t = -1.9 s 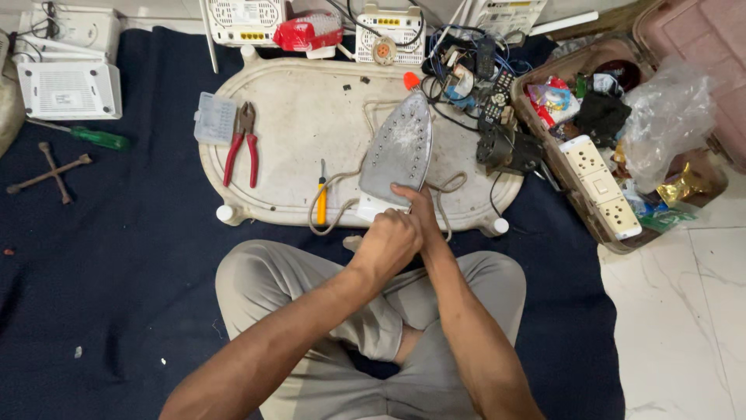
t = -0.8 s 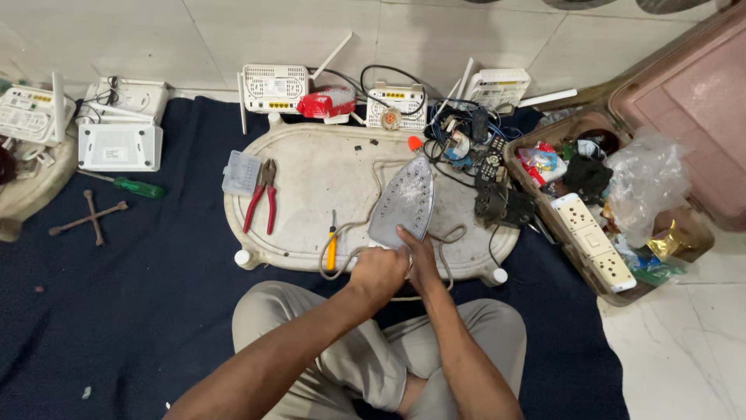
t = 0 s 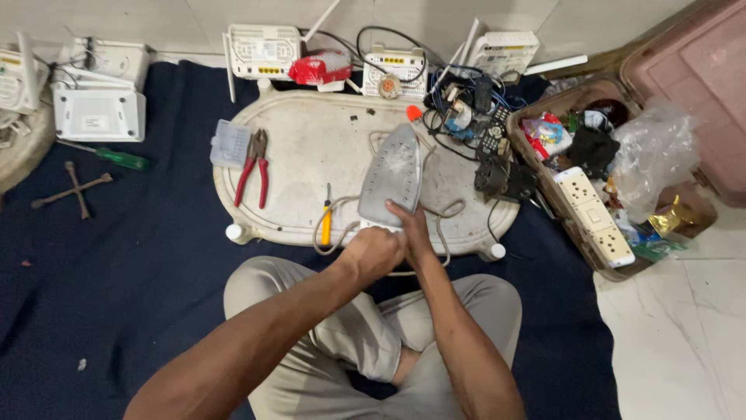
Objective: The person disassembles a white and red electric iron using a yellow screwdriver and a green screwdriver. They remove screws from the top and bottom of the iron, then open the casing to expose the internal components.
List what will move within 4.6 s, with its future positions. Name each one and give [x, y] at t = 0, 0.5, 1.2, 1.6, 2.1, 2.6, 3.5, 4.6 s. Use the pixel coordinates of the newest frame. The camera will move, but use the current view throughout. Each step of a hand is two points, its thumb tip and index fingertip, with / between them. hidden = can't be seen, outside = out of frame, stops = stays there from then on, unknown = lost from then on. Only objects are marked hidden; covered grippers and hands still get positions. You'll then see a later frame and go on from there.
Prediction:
white rear cover of the iron: [375, 226] [386, 230] [394, 240] [377, 222] [370, 219] [389, 239] [390, 240] [377, 258]
left hand: [388, 250]/[387, 244] [389, 240]/[376, 228] [391, 229]/[374, 230] [389, 248]/[381, 243] [385, 242]/[385, 236] [383, 236]/[371, 226] [382, 243]/[377, 247] [366, 245]/[361, 246]
right hand: [391, 203]/[393, 188] [391, 202]/[395, 189] [391, 203]/[396, 189] [391, 200]/[396, 187] [388, 202]/[396, 188] [385, 201]/[395, 187] [381, 200]/[394, 186] [392, 188]/[392, 181]

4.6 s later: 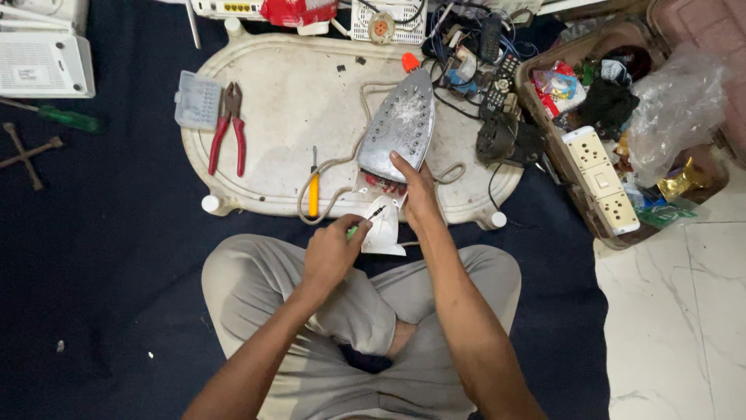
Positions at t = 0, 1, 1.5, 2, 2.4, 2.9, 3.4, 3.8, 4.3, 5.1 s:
white and red electric iron: [397, 134] [399, 137] [397, 138] [402, 142] [398, 138] [382, 137] [391, 138] [394, 138] [400, 139] [413, 147]
light green bit screwdriver: hidden hidden hidden [371, 199] [369, 198] [378, 186] [373, 189] [354, 193] [356, 189] [347, 177]
left hand: [367, 223]/[361, 221] [375, 208]/[371, 204] [373, 210]/[375, 206] [372, 203]/[374, 197] [374, 203]/[369, 197] [383, 193]/[378, 182] [377, 196]/[372, 189] [361, 190]/[350, 186] [364, 186]/[355, 183] [372, 174]/[360, 146]
right hand: [395, 156]/[394, 146] [397, 156]/[393, 149] [393, 162]/[393, 153] [397, 168]/[395, 166] [392, 169]/[394, 168] [388, 179]/[389, 172] [394, 187]/[394, 174] [393, 190]/[398, 174] [391, 190]/[400, 173] [443, 169]/[419, 156]

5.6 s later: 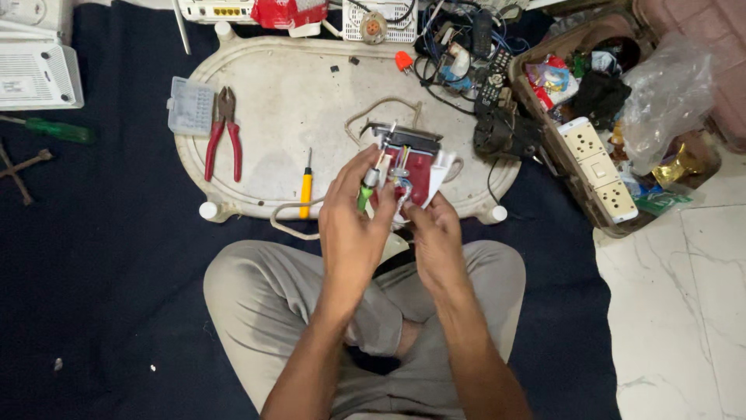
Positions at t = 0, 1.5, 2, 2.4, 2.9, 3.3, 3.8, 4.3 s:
white and red electric iron: [406, 166] [382, 168] [395, 168] [398, 169] [402, 164] [389, 151] [405, 157] [397, 148]
light green bit screwdriver: [371, 178] [359, 190] hidden hidden hidden hidden hidden hidden
left hand: [387, 186]/[373, 151] [355, 196]/[361, 175] [367, 189]/[373, 172] [374, 188]/[382, 172] [391, 192]/[396, 175] [413, 183]/[412, 163] [412, 193]/[407, 188] [410, 180]/[410, 164]
right hand: [407, 205]/[406, 181] [409, 171]/[408, 161] [411, 167]/[408, 144] [416, 169]/[409, 143] [416, 167]/[409, 140] [417, 172]/[411, 140] [426, 167]/[421, 143] [420, 173]/[415, 144]

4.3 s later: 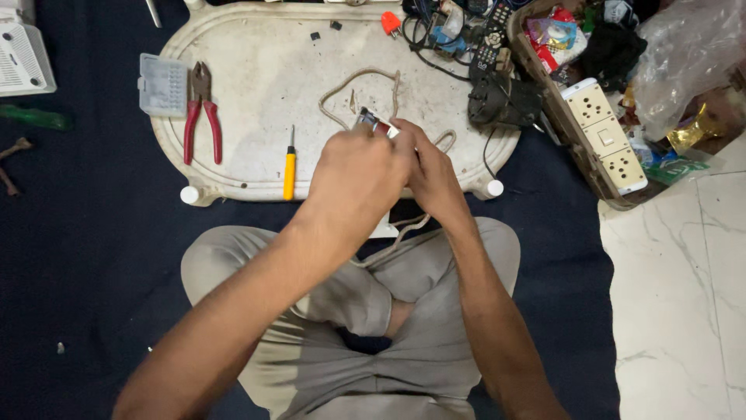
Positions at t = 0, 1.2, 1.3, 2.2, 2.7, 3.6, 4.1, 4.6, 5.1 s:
white and red electric iron: [378, 126] [376, 128] [373, 124] [398, 164] [400, 168] [396, 157] [394, 159] [394, 140] [391, 149]
left hand: [387, 164]/[387, 146] [370, 156]/[368, 145] [375, 155]/[371, 139] [423, 132]/[428, 100] [424, 129]/[431, 102] [422, 142]/[430, 112] [412, 152]/[422, 117] [405, 152]/[421, 117] [408, 161]/[422, 125]
right hand: [404, 153]/[398, 120] [394, 145]/[390, 115] [397, 147]/[392, 116] [406, 148]/[399, 149] [408, 145]/[406, 124] [398, 149]/[393, 137] [397, 148]/[398, 126] stops

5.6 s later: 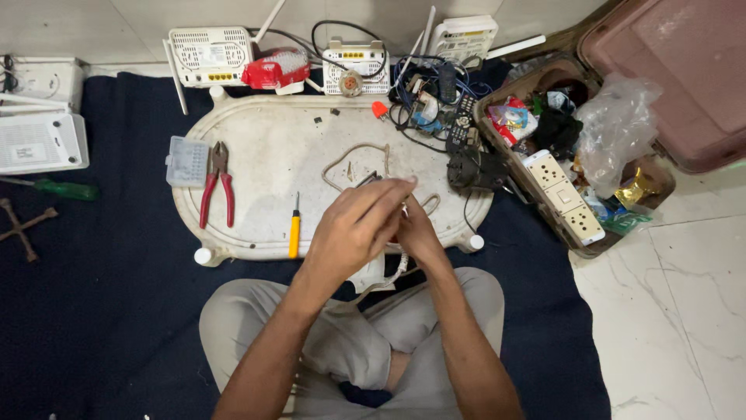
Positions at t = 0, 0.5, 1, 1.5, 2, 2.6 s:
light green bit screwdriver: hidden [376, 192] [339, 179] [266, 188] [224, 203] [242, 226]
left hand: [399, 215]/[407, 185] [389, 200]/[378, 175] [341, 181]/[319, 156] [247, 182]/[223, 172] [216, 192]/[195, 190] [226, 218]/[212, 212]
right hand: [387, 213]/[389, 191] [390, 203]/[389, 191] [389, 201]/[390, 192] stops

